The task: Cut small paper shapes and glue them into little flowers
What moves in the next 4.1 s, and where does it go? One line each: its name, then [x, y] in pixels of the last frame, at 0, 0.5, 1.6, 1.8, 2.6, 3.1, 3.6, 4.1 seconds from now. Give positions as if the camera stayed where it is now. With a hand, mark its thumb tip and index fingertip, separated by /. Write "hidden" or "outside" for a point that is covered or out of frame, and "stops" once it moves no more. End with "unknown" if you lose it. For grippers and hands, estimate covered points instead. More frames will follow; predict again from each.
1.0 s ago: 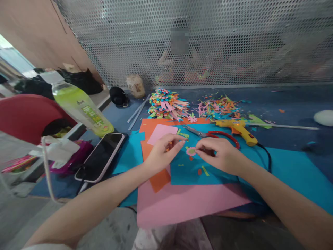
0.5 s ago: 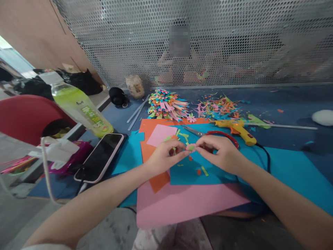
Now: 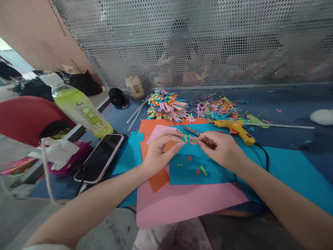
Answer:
small pink paper flower with green center: [193, 140] [192, 144] [189, 167] [190, 171] [190, 168] stops
left hand: [182, 145]/[185, 144] [189, 150]/[186, 154] [189, 150]/[189, 145] [193, 159]/[193, 156] [192, 164]/[193, 154] [190, 158]/[191, 150] [189, 158]/[191, 151] [186, 148]/[190, 143]
right hand: [199, 143]/[200, 145] [196, 145]/[199, 149] [192, 168]/[197, 169] [193, 172]/[198, 175] [193, 172]/[201, 173] [193, 170]/[199, 169] stops

